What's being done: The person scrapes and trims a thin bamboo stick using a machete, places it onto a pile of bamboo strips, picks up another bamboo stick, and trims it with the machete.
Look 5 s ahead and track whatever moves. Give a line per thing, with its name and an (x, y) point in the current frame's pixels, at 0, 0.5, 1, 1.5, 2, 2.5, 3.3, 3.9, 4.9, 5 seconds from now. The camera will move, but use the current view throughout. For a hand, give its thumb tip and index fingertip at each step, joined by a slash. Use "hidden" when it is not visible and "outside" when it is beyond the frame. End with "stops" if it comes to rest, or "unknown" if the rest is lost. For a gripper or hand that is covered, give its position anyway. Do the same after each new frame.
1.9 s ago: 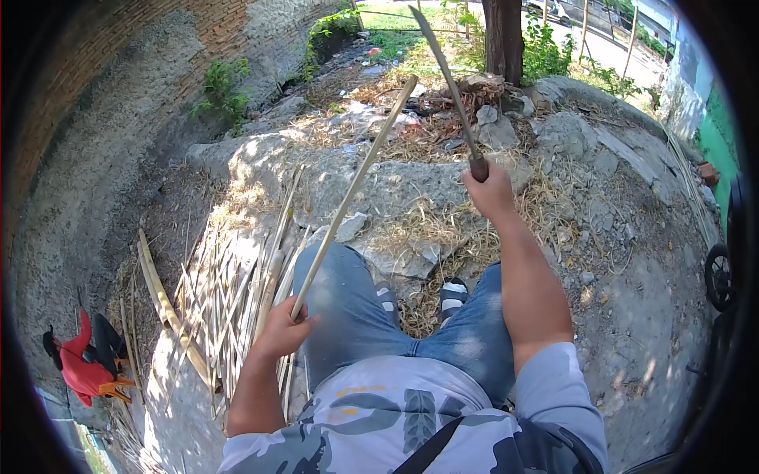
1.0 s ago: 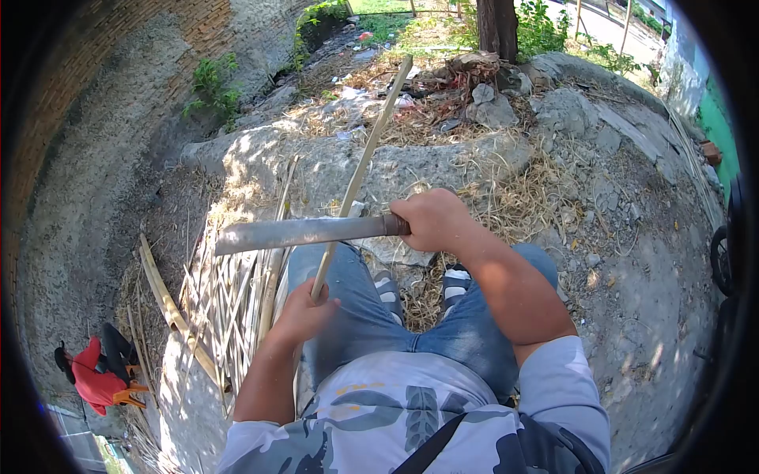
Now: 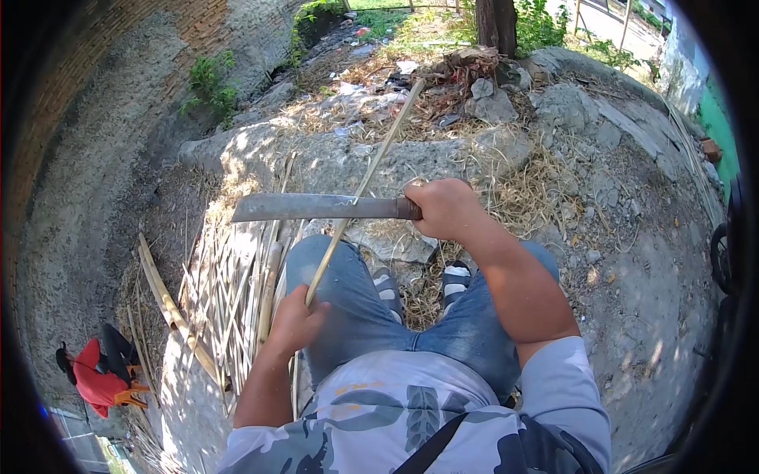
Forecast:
machete with wooden handle: (346, 207) (354, 180) (339, 238) (336, 225) (400, 124) (342, 242) (341, 240) (352, 204) (348, 216) (350, 213)
thin bamboo stick: (357, 197) (350, 202) (362, 206) (353, 204) (345, 210) (352, 208) (337, 206) (347, 216) stops
left hand: (326, 304)/(312, 301) (310, 310)/(297, 308) (321, 317)/(309, 315) (325, 317)/(309, 317) (304, 331)/(290, 330) (324, 322)/(311, 318) (318, 319)/(304, 319) (320, 324)/(307, 321) (321, 321)/(308, 321) (315, 319)/(303, 320)
right hand: (420, 214)/(420, 203) (432, 200)/(430, 189) (408, 224)/(405, 213) (409, 226)/(407, 213) (450, 180)/(455, 171) (410, 232)/(408, 220) (408, 230)/(405, 219) (419, 215)/(419, 206) stops

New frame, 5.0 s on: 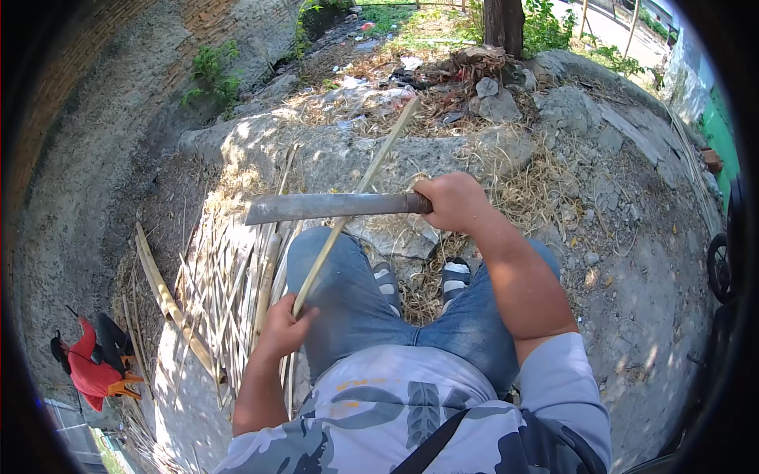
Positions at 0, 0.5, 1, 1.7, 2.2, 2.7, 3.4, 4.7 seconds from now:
machete with wooden handle: (356, 205) (345, 218) (369, 148) (362, 165) (425, 102) (454, 85) (354, 180) (343, 206)
thin bamboo stick: (351, 207) (351, 191) (348, 204) (363, 212) (340, 224) (245, 202) (352, 176) (351, 200)
left hand: (316, 312)/(304, 312) (316, 300)/(309, 306) (310, 309)/(304, 318) (320, 310)/(316, 318) (293, 336)/(285, 341) (241, 318)/(246, 330) (335, 290)/(320, 295) (327, 317)/(311, 314)
right hand: (427, 209)/(426, 199) (417, 213)/(420, 203) (435, 191)/(438, 180) (429, 198)/(433, 189) (455, 167)/(463, 162) (477, 159)/(483, 157) (427, 196)/(428, 187) (417, 205)/(419, 193)

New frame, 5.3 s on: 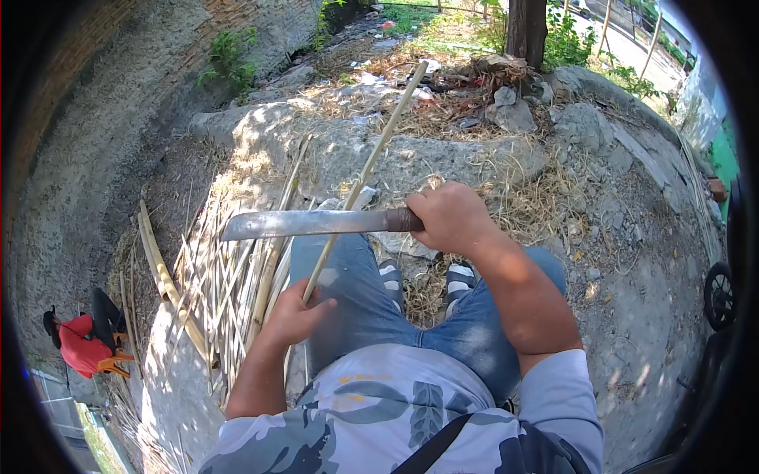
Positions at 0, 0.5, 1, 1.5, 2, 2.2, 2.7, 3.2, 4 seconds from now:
machete with wooden handle: (340, 222) (331, 189) (317, 222) (345, 215) (319, 238) (337, 225) (355, 179) (380, 180) (356, 227)
thin bamboo stick: (358, 186) (344, 195) (336, 209) (353, 216) (335, 190) (353, 192) (353, 182) (367, 190) (369, 180)
left hand: (335, 305)/(317, 304) (322, 318)/(312, 311) (314, 335)/(300, 331) (323, 331)/(308, 325) (320, 306)/(301, 305) (321, 313)/(302, 309) (331, 296)/(313, 296) (327, 300)/(309, 297) (348, 295)/(330, 293)
right hand: (417, 228)/(422, 214) (416, 199)/(418, 185) (403, 217)/(402, 207) (422, 217)/(424, 204) (394, 233)/(392, 222) (415, 215)/(415, 203) (430, 205)/(432, 195) (451, 195)/(450, 186) (425, 221)/(425, 212)

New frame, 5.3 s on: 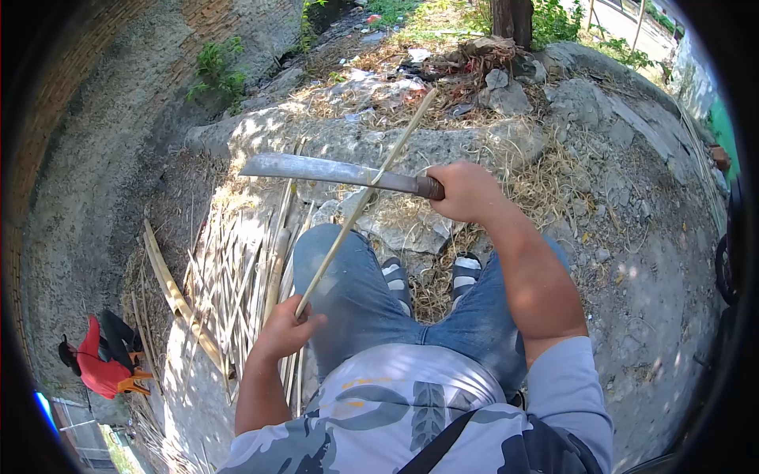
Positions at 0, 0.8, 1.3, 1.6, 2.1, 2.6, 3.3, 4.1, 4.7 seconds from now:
machete with wooden handle: (362, 175) (371, 166) (353, 230) (375, 163) (346, 253) (389, 152) (399, 136) (351, 249) (398, 138)
thin bamboo stick: (361, 205) (347, 206) (350, 195) (340, 207) (353, 200) (345, 224) (348, 218) (366, 206) (345, 222)
left hand: (324, 319)/(308, 318) (322, 321)/(305, 321) (320, 317)/(304, 316) (306, 322)/(293, 321) (327, 314)/(311, 314) (314, 333)/(300, 331) (312, 333)/(298, 328) (330, 320)/(321, 309) (320, 331)/(307, 325)
right hand: (438, 197)/(438, 188) (439, 199)/(438, 188) (424, 206)/(424, 194) (443, 188)/(447, 178) (412, 230)/(408, 222) (447, 196)/(448, 186) (460, 177)/(462, 167) (418, 226)/(412, 216) (451, 183)/(456, 171)

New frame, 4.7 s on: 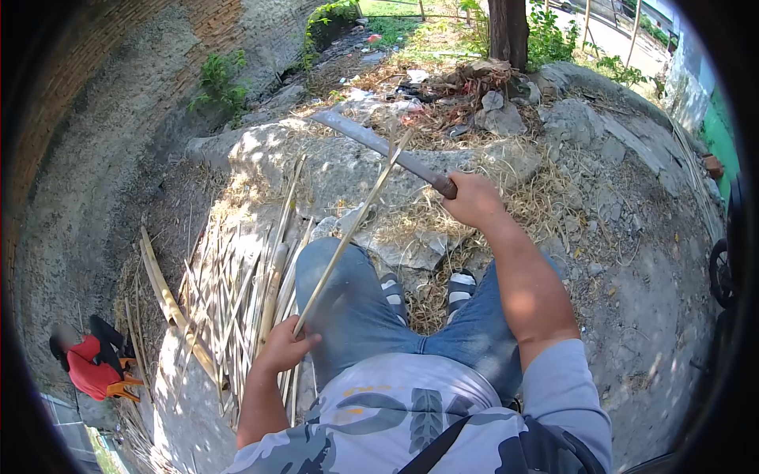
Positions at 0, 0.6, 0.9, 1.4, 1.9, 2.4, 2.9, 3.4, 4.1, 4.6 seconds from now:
machete with wooden handle: (400, 156) (399, 156) (396, 153) (385, 166) (378, 179) (401, 137) (373, 194) (410, 152) (386, 143) (371, 206)
thin bamboo stick: (347, 236) (350, 232) (350, 231) (350, 229) (347, 230) (351, 224) (354, 222) (360, 232) (349, 212) (360, 226)
right hand: (448, 200)/(453, 189) (443, 199)/(448, 190) (440, 198)/(448, 191) (436, 207)/(439, 197) (446, 202)/(447, 192) (447, 189)/(452, 180) (446, 203)/(446, 190) (462, 193)/(467, 183) (437, 198)/(440, 189) (441, 208)/(441, 196)

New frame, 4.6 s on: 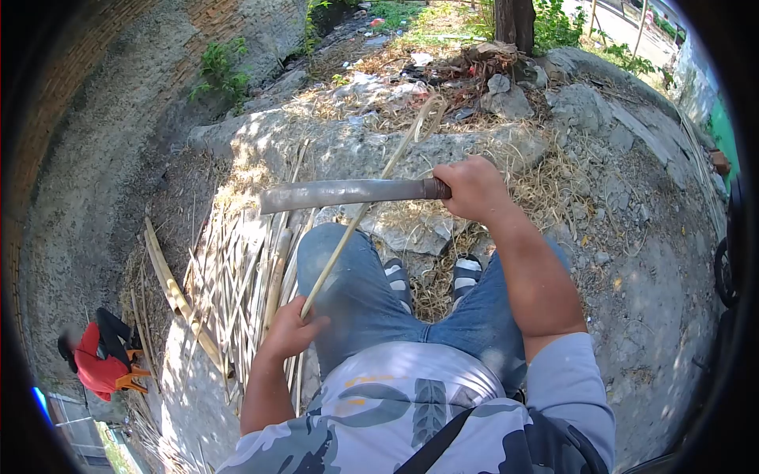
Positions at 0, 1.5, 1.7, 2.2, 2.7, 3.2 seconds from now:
machete with wooden handle: (374, 191) (401, 134) (350, 222) (408, 122) (366, 215) (544, 109)
thin bamboo stick: (363, 211) (352, 223) (369, 213) (350, 221) (358, 205) (329, 206)
left hand: (327, 321)/(312, 316) (322, 345)/(305, 339) (337, 335)/(326, 322) (311, 341)/(298, 336) (325, 325)/(309, 321) (311, 326)/(295, 325)
right hand: (446, 192)/(446, 180) (458, 176)/(459, 163) (429, 207)/(425, 195) (463, 172)/(466, 161) (440, 199)/(437, 188) (516, 140)/(518, 145)

